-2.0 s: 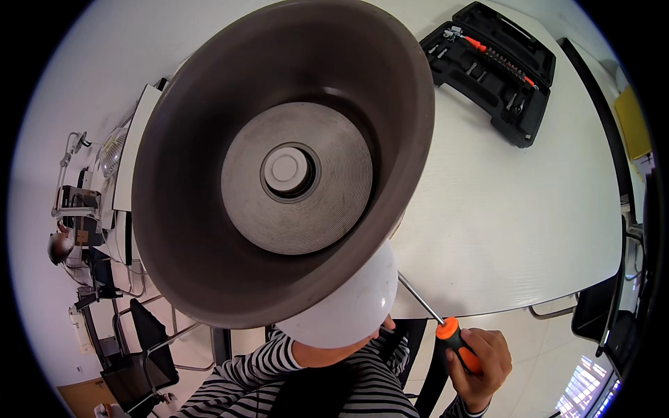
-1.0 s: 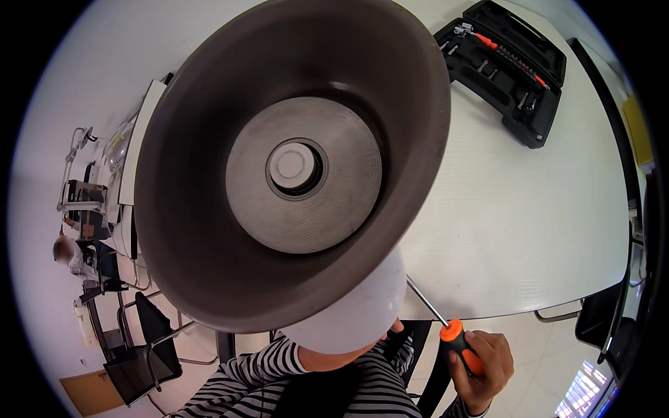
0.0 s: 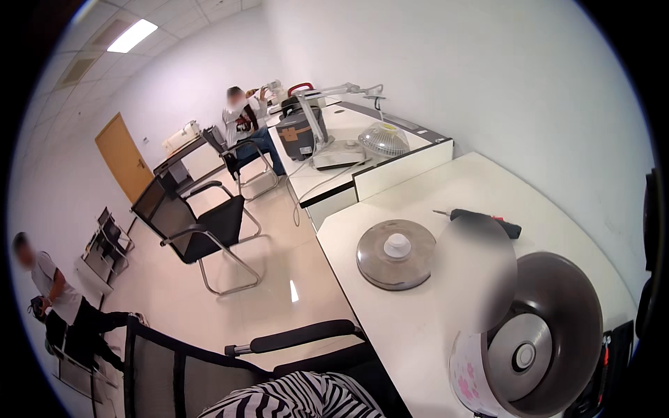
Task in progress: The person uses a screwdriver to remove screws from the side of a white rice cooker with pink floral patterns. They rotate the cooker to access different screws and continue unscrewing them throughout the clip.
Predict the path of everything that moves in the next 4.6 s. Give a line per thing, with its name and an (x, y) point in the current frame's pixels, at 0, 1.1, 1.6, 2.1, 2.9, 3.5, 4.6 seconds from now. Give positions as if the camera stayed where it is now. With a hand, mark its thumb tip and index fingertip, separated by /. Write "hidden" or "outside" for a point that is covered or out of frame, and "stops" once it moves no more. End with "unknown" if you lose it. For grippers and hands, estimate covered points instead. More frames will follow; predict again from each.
white floral rice cooker: (528, 340) (528, 340) (528, 340) (528, 340) (528, 340) (525, 335) (508, 321)
left hand: outside outside outside outside outside/(483, 407) (513, 384)/(526, 339) (518, 367)/(518, 332)

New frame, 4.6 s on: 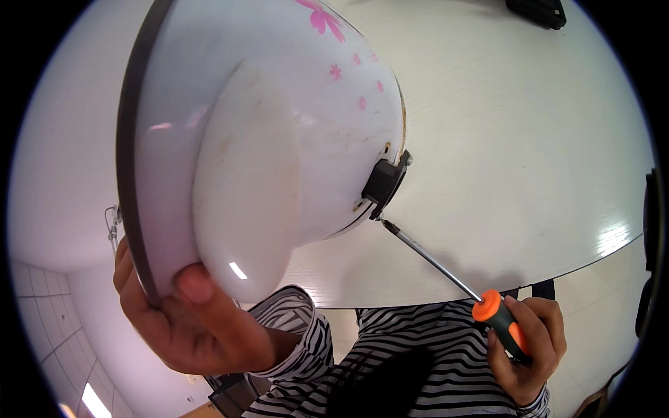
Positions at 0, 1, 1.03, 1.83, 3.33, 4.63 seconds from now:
orange and black screwdriver: (479, 300) (485, 268) (487, 262) (512, 118) (530, 242) (521, 230)
white floral rice cooker: (256, 141) (269, 149) (268, 149) (259, 124) stops
left hand: (173, 266)/(147, 238) (190, 265)/(163, 237) (190, 267)/(162, 239) (428, 313)/(435, 286) (435, 270)/(436, 193) (405, 266)/(382, 177)
right hand: (496, 336)/(514, 300) (514, 309)/(484, 292) (516, 304)/(482, 290) (455, 194)/(481, 144) (554, 263)/(550, 244) (549, 277)/(574, 254)

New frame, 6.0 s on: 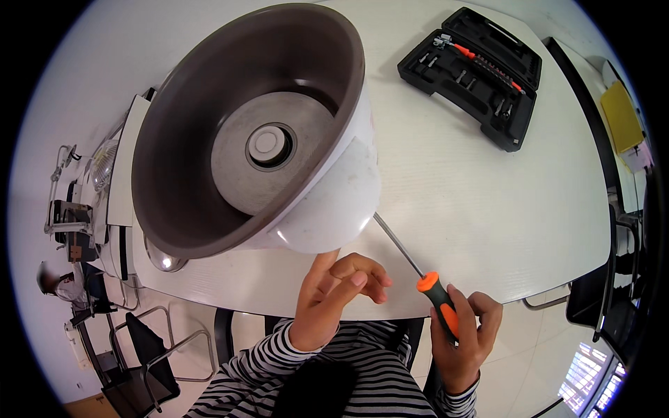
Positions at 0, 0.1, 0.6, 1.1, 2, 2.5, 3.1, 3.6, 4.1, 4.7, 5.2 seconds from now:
orange and black screwdriver: (424, 279) (425, 278) (424, 281) (419, 284) (427, 290) (421, 328) (407, 306) (409, 300) (408, 303) (391, 310) (387, 313)
small silver screw: hidden hidden hidden hidden (380, 213) (318, 233) (262, 251) stops
left hand: (358, 271)/(349, 218) (358, 271)/(350, 218) (357, 271)/(349, 218) (355, 271)/(348, 218) (356, 269)/(355, 221) (330, 279)/(340, 267) (266, 258)/(258, 247) (319, 288)/(314, 257) (350, 282)/(345, 243) (358, 302)/(359, 271) (356, 312)/(360, 283)
right hand: (439, 313)/(456, 288) (441, 308)/(455, 286) (438, 312)/(454, 289) (426, 314)/(444, 296) (435, 320)/(447, 295) (429, 349)/(438, 327) (419, 329)/(424, 306) (419, 325)/(426, 300) (417, 325)/(426, 301) (393, 342)/(400, 315) (389, 346)/(391, 318)

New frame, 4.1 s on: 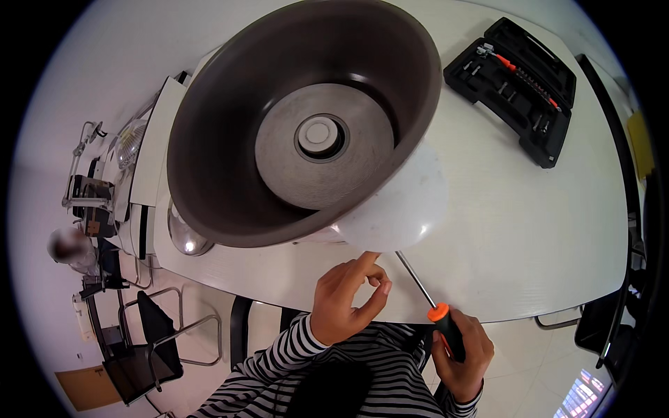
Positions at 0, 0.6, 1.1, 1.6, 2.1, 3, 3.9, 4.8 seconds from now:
orange and black screwdriver: (435, 308) (418, 314) (413, 316) stops
left hand: (381, 283)/(381, 243) (387, 303)/(391, 273) (384, 313)/(391, 285) (393, 323)/(403, 297) (396, 328)/(410, 303) (402, 337)/(413, 311) stops
right hand: (441, 332)/(454, 308) (416, 347)/(425, 320) (412, 350)/(416, 322) (424, 347)/(406, 325) (425, 346)/(404, 326) (416, 353)/(413, 328) stops

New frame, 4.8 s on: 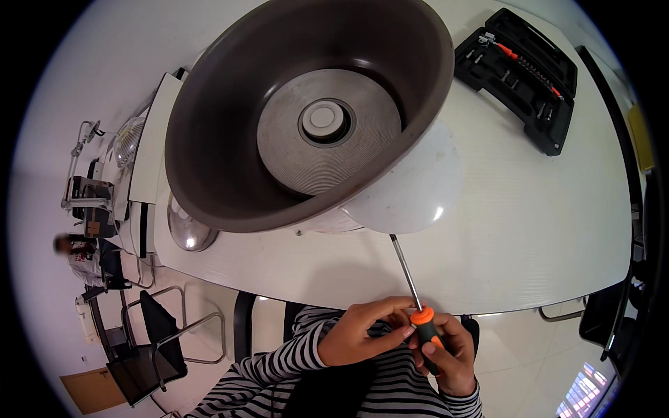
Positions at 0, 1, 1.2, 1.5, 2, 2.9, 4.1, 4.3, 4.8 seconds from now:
orange and black screwdriver: (420, 311) (424, 307) (425, 307) (429, 304) (430, 300) (426, 308) (409, 308) (412, 301) (420, 300)
left hand: (408, 332)/(420, 302) (433, 323)/(434, 303) (427, 322)/(434, 298) (432, 323)/(438, 296) (431, 324)/(439, 298) (427, 330)/(440, 295) (407, 323)/(412, 282) (411, 326)/(412, 292) (418, 328)/(424, 285)
right hand: (425, 344)/(420, 319) (435, 348)/(446, 314) (444, 342)/(440, 321) (429, 340)/(447, 323) (433, 337)/(450, 318) (436, 337)/(442, 318) (426, 355)/(399, 352) (403, 357)/(421, 336) (416, 346)/(424, 327)

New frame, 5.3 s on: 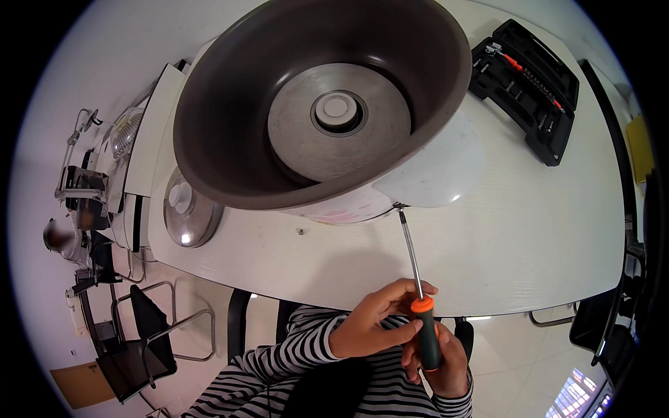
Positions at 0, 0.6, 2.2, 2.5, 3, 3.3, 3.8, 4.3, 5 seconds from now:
right hand: (448, 330)/(417, 326) (429, 334)/(418, 323) (432, 339)/(429, 328) (436, 334)/(433, 322) (450, 320)/(419, 317) (435, 335)/(416, 327) (434, 332)/(397, 341) (434, 334)/(409, 328) (419, 341)/(412, 327)

